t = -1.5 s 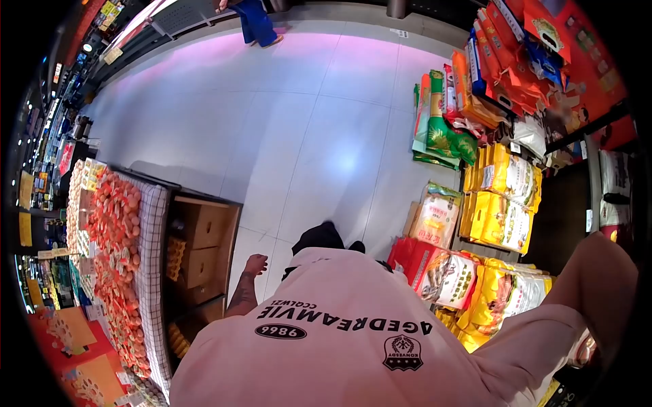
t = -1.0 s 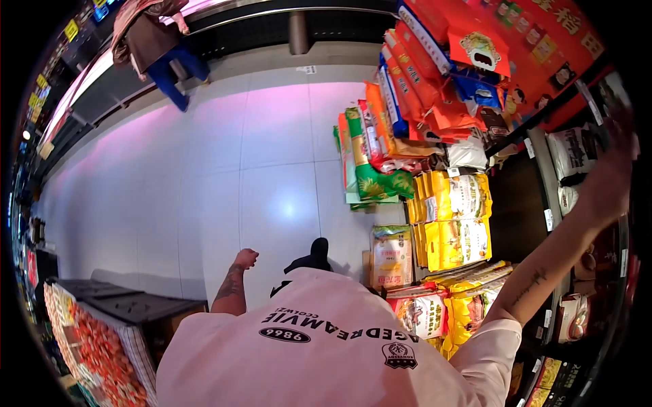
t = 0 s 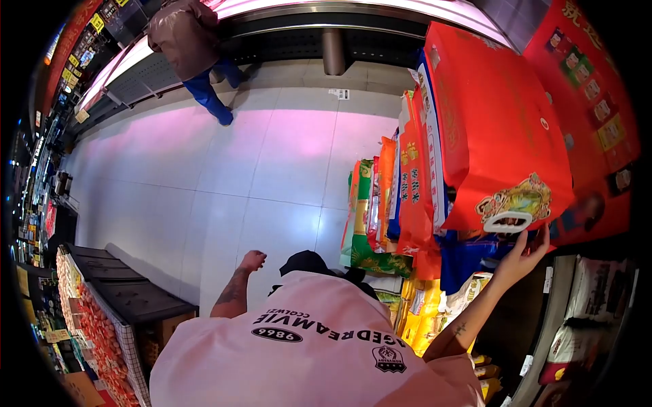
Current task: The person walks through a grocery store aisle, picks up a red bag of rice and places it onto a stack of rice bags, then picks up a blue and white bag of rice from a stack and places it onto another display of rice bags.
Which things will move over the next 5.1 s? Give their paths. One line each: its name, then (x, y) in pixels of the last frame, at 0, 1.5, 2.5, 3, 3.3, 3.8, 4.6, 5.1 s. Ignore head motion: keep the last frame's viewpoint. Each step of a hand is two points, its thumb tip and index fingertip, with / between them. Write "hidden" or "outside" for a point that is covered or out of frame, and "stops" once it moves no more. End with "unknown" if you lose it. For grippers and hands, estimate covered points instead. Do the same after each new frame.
red rice bag with gold lettering: (499, 127) (491, 138) (444, 161) (333, 311) (272, 391) outside outside outside
left hand: (265, 255)/(265, 258) (403, 72)/(405, 89) (396, 82)/(409, 106) (325, 233)/(341, 245) (289, 355)/(293, 355) outside outside outside
right hand: (528, 231)/(546, 225) (579, 221)/(575, 227) (553, 290)/(524, 303) outside outside outside outside outside

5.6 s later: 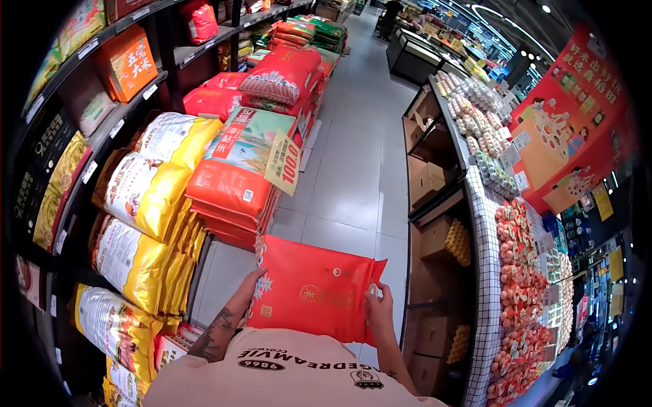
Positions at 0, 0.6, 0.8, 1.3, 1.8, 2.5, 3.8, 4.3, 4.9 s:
red rice bag with gold lettering: (315, 290) (341, 168) (356, 140) (373, 113) (381, 83) (376, 58) (380, 37) (378, 35) (374, 27)
left hand: (264, 269)/(275, 275) (307, 147)/(310, 157) (321, 128)/(323, 136) (342, 104)/(343, 112) (362, 74)/(363, 82) (357, 51)/(358, 57) (369, 32)/(369, 36) (366, 32)/(366, 36) (364, 24)/(365, 28)
right hand: (370, 289)/(375, 282) (384, 173)/(386, 175) (394, 141)/(395, 143) (401, 110)/(401, 113) (405, 87)/(406, 89) (393, 60)/(392, 59) (393, 39)/(392, 40) (390, 34)/(389, 35) (384, 27)/(384, 29)

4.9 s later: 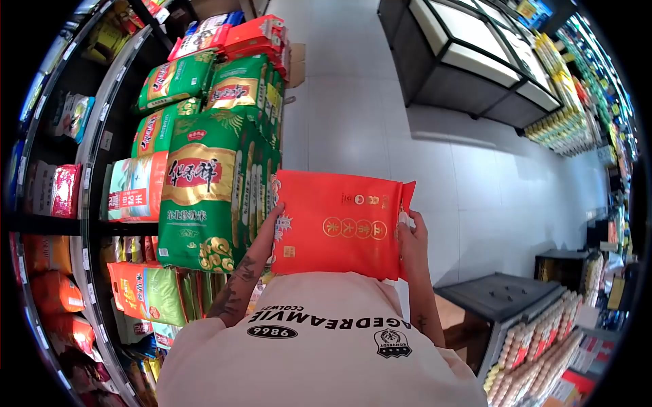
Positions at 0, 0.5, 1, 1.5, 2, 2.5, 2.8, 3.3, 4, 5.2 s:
red rice bag with gold lettering: (339, 224) (297, 13) outside outside outside outside outside outside outside outside
left hand: (283, 206)/(296, 209) (253, 105)/(265, 111) (260, 27)/(269, 34) (258, 2)/(263, 9) outside outside outside outside/(245, 6) (249, 13)/(245, 17) (345, 76)/(347, 79)
right hand: (403, 222)/(404, 212) (350, 63)/(348, 63) (330, 7)/(334, 10) outside outside outside outside outside (258, 10)/(263, 12) (238, 45)/(239, 49)

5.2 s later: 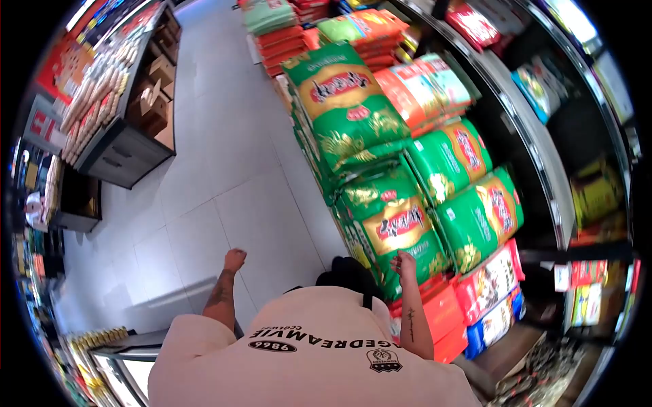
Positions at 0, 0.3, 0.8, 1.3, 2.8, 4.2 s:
left hand: (245, 253)/(245, 254) (241, 271)/(242, 276) (230, 222)/(233, 228) (191, 134)/(191, 139) (185, 37)/(184, 39) (189, 7)/(189, 9)
right hand: (401, 253)/(398, 252) (371, 171)/(367, 172) (289, 75)/(295, 81) (279, 57)/(282, 63) (225, 12)/(228, 14) (234, 2)/(235, 3)

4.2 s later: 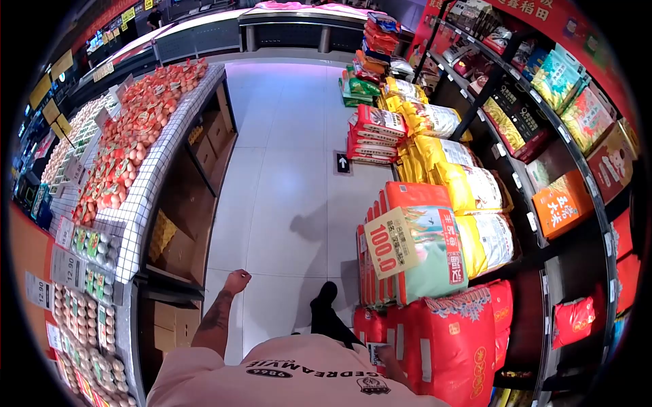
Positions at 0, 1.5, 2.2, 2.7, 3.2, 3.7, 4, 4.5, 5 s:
left hand: (250, 276)/(248, 277) (266, 126)/(264, 128) (285, 99)/(283, 103) (299, 53)/(298, 57) (310, 62)/(307, 65) (348, 22)/(348, 24) (373, 12)/(375, 14) (383, 15)/(384, 17) (369, 12)/(372, 14)
right hand: (376, 349)/(376, 353) (355, 160)/(355, 160) (350, 86)/(351, 89) (356, 80)/(355, 82) (378, 47)/(376, 49) (393, 32)/(393, 32) (394, 30)/(396, 31) (392, 22)/(391, 25) (399, 25)/(399, 28)

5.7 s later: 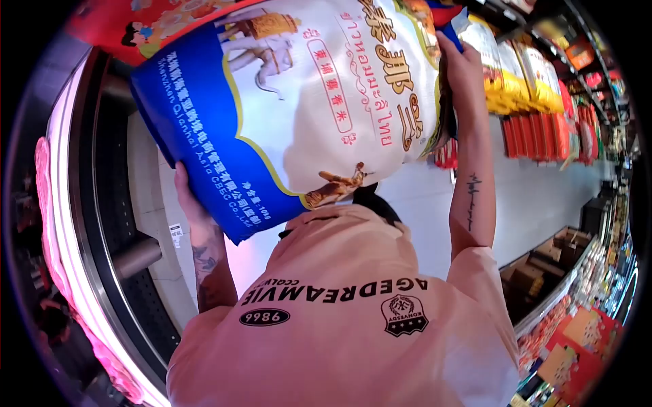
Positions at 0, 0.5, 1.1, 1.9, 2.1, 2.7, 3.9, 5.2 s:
blue and white rice bag: (301, 107) (456, 187) (466, 195) (518, 185) (531, 189) (560, 196) (588, 180) (600, 174)
left hand: (177, 164)/(196, 142) (389, 213)/(385, 194) (427, 154)/(429, 158) (520, 134)/(515, 142) (539, 145)/(533, 153) (562, 160)/(560, 168) (589, 157)/(588, 162) (601, 156)/(600, 160)
right hand: (438, 35)/(431, 42) (537, 180)/(528, 179) (526, 210)/(521, 214) (548, 222)/(543, 221) (555, 223)/(551, 222) (581, 220)/(577, 220) (602, 197)/(600, 197) (609, 187)/(608, 187)

